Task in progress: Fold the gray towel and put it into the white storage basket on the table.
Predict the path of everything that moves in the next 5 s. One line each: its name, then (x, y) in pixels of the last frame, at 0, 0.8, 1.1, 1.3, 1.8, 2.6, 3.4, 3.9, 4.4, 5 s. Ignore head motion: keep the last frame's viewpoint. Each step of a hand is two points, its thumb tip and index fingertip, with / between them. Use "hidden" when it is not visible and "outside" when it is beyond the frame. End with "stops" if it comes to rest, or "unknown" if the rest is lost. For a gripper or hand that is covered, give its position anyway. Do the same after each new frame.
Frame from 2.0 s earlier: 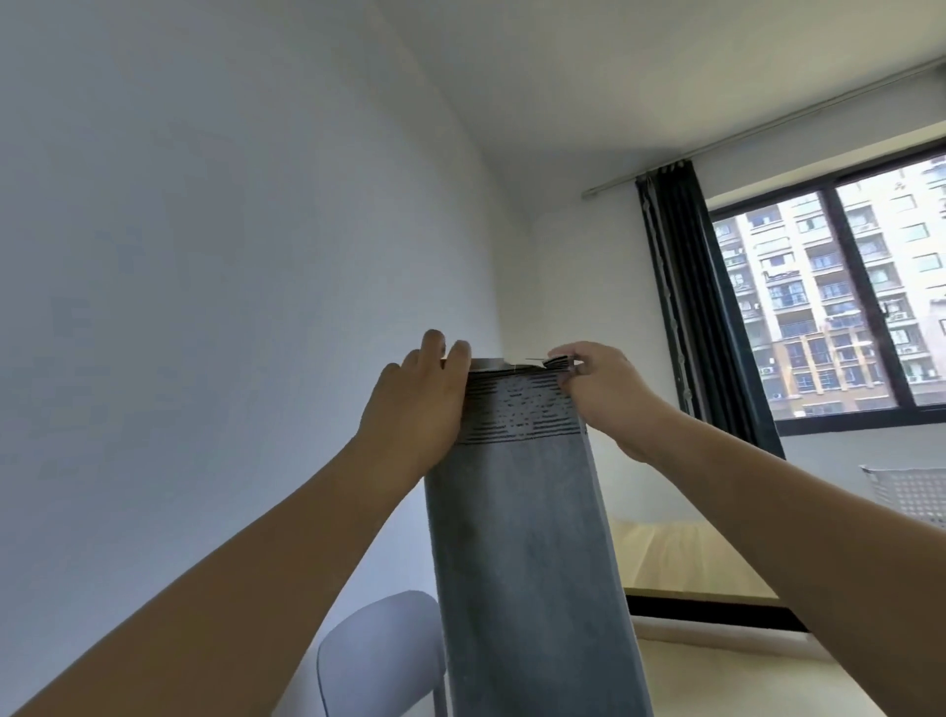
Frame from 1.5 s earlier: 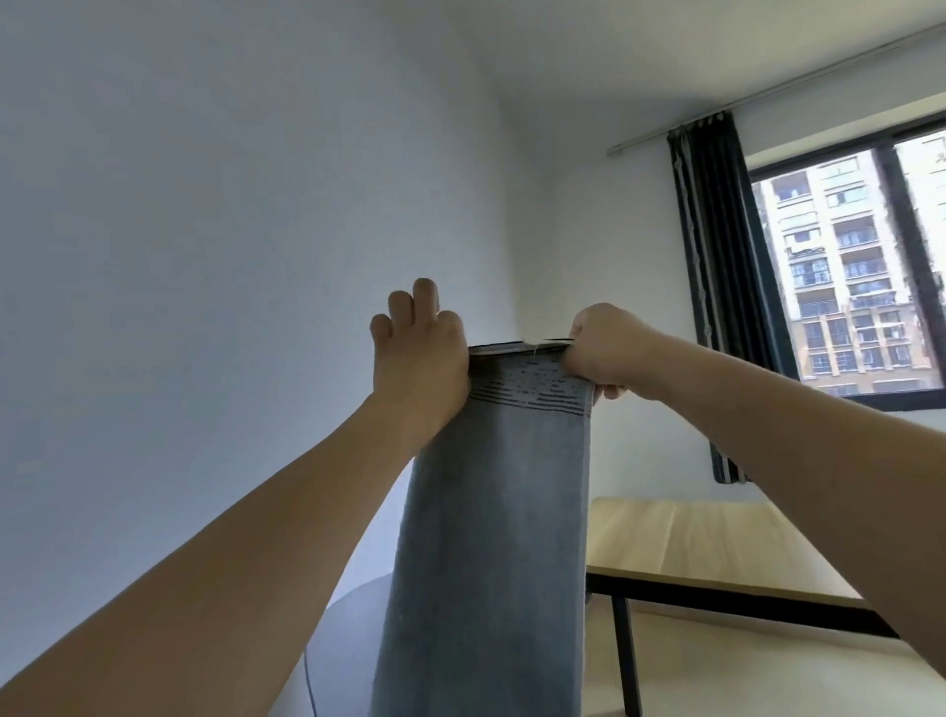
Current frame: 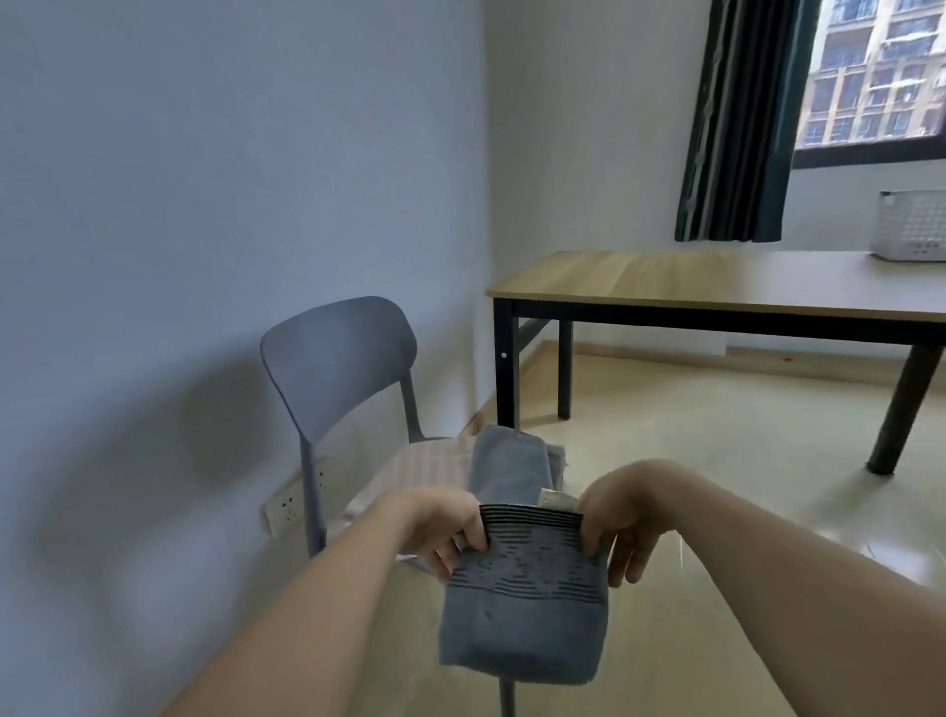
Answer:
gray towel with black stripes: (523, 591) (513, 516) (512, 510) (512, 509) (515, 510) (516, 510) (524, 518) (556, 512) (574, 507) (485, 373)
left hand: (470, 546)/(493, 551) (482, 436)/(487, 429) (482, 440)/(497, 428) (481, 443)/(498, 431) (490, 448)/(501, 432) (485, 433)/(487, 418) (468, 466)/(481, 455) (499, 444)/(492, 448) (484, 407)/(487, 394) (413, 296)/(422, 278)
right hand: (595, 550)/(584, 551) (533, 442)/(534, 445) (529, 443)/(527, 443) (526, 443)/(518, 440) (522, 441)/(517, 438) (547, 431)/(545, 433) (574, 463)/(551, 469) (599, 418)/(589, 419) (601, 385)/(594, 366) (548, 297)/(533, 274)

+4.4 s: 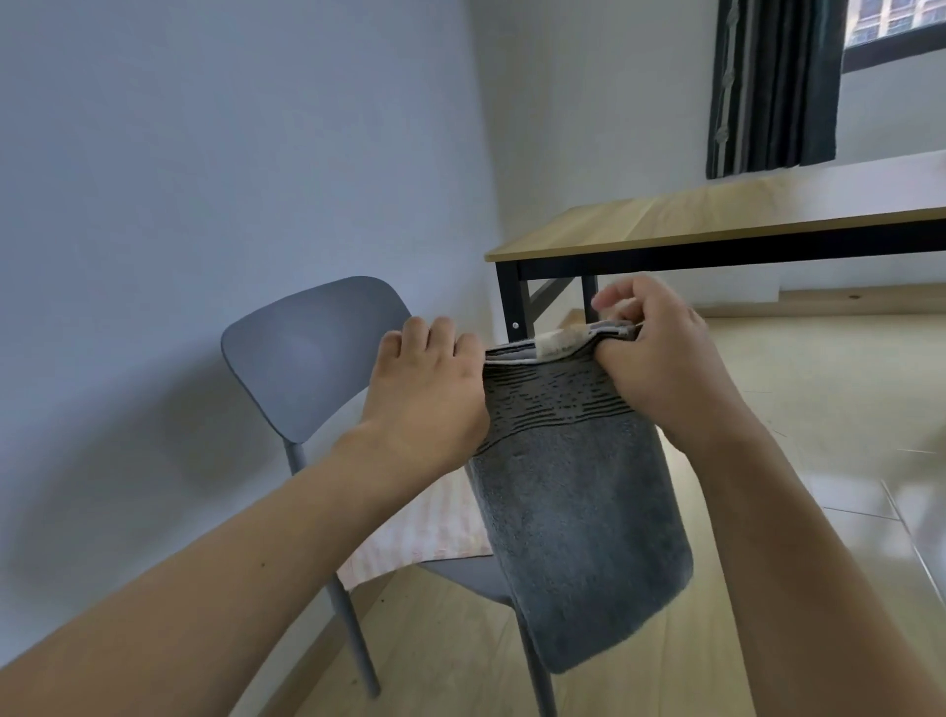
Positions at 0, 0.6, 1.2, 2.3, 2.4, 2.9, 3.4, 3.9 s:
gray towel with black stripes: (579, 495) (460, 338) (500, 554) (509, 499) (496, 477) (492, 544) (498, 519) (505, 510)
left hand: (455, 378)/(460, 363) (358, 253)/(367, 230) (473, 617)/(465, 606) (455, 463)/(453, 466) (447, 434)/(443, 436) (446, 602)/(447, 587) (459, 493)/(452, 499) (468, 470)/(456, 502)
right hand: (602, 334)/(589, 310) (528, 233)/(505, 207) (592, 589)/(582, 575) (524, 445)/(526, 450) (521, 418)/(518, 422) (548, 588)/(543, 569) (519, 496)/(534, 497) (548, 466)/(565, 473)

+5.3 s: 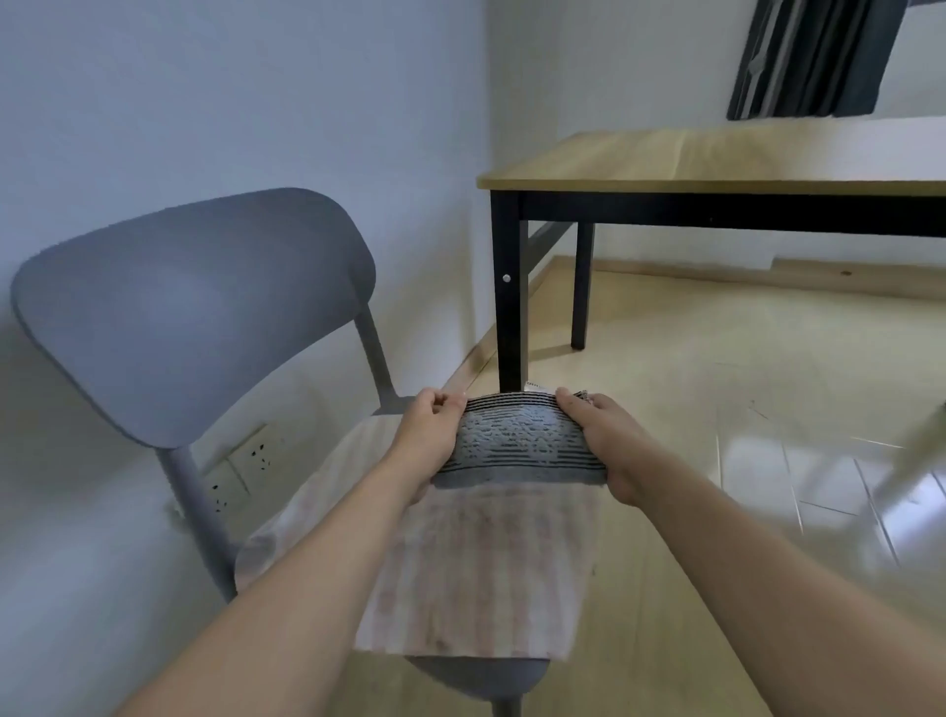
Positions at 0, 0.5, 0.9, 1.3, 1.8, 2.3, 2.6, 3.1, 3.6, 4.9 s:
gray towel with black stripes: (517, 441) outside hidden hidden outside outside outside outside outside outside
left hand: (460, 385)/(463, 403) outside/(574, 37) outside outside outside outside outside outside outside outside
right hand: (556, 385)/(555, 407) outside/(739, 89) outside outside outside outside outside outside outside outside

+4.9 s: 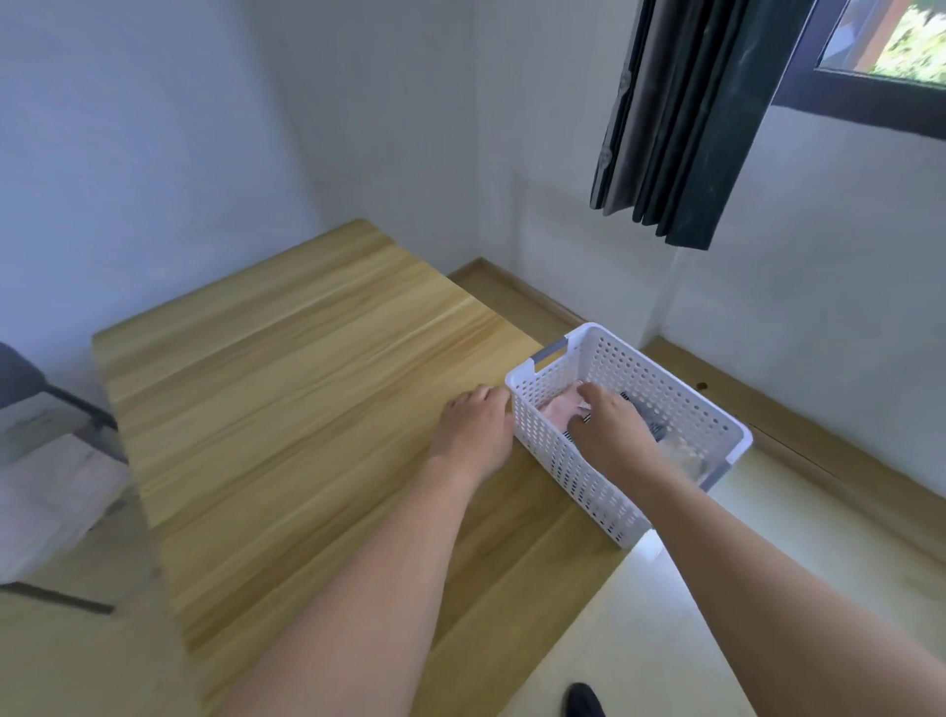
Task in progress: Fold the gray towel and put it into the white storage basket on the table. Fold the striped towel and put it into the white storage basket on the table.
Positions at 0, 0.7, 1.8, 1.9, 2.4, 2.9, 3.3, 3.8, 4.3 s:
gray towel with black stripes: (639, 418) (500, 509) hidden hidden hidden hidden hidden hidden hidden
left hand: (505, 411)/(503, 397) (205, 480)/(219, 446) outside outside outside outside outside (43, 435)/(56, 439) (42, 437)/(48, 438)
right hand: (582, 419)/(579, 388) (318, 497)/(342, 440) outside outside outside outside (3, 451)/(28, 439) (75, 460)/(97, 447) (76, 470)/(99, 467)

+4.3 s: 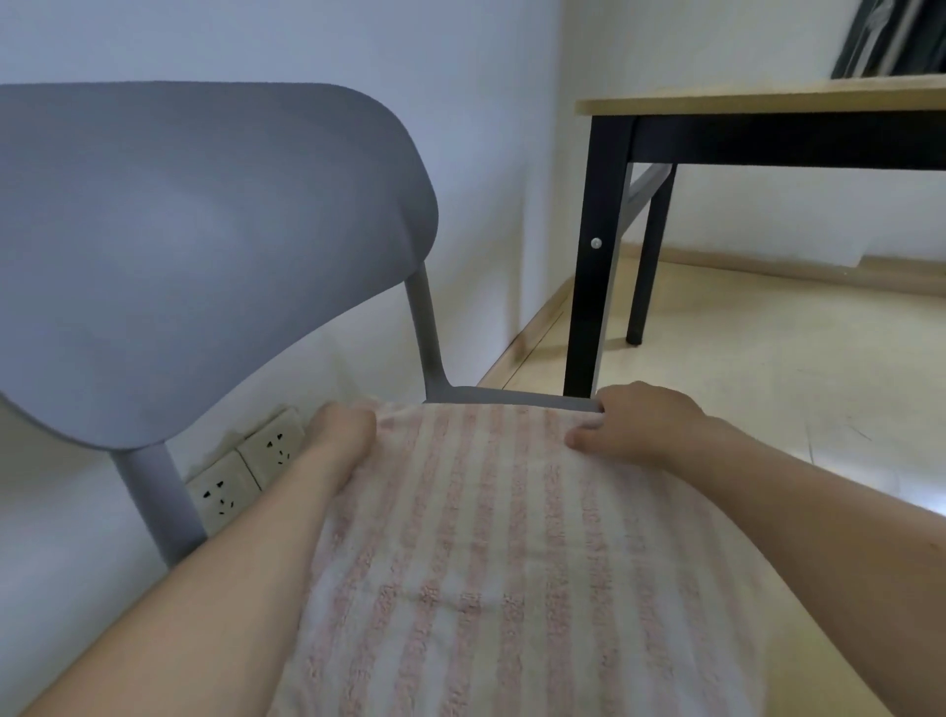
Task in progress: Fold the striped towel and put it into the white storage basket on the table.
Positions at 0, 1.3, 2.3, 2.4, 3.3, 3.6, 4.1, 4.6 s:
right hand: (561, 433)/(597, 419) outside unknown

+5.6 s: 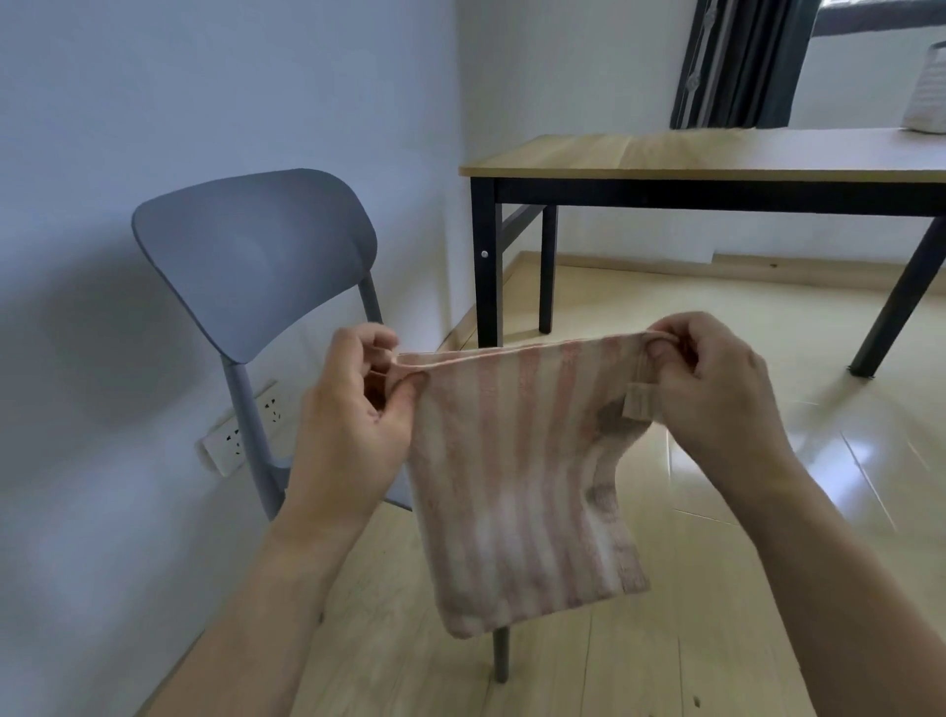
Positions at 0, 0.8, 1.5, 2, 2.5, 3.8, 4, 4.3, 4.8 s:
pink and white striped towel: (525, 480) (458, 258) (471, 530) (457, 472) (449, 476) (464, 458) (461, 482) (455, 491) (447, 474)
left hand: (418, 369)/(406, 359) (330, 152)/(341, 126) (389, 539)/(392, 549) (370, 418)/(368, 428) (375, 432)/(378, 438) (355, 378)/(397, 376) (348, 400)/(371, 422) (397, 412)/(383, 426) (400, 412)/(403, 403)
right hand: (660, 341)/(642, 340) (584, 117)/(571, 111) (579, 523)/(586, 527) (510, 400)/(506, 413) (495, 403)/(497, 406) (555, 392)/(557, 385) (551, 408)/(536, 405) (548, 414)/(539, 423) (520, 410)/(504, 415)

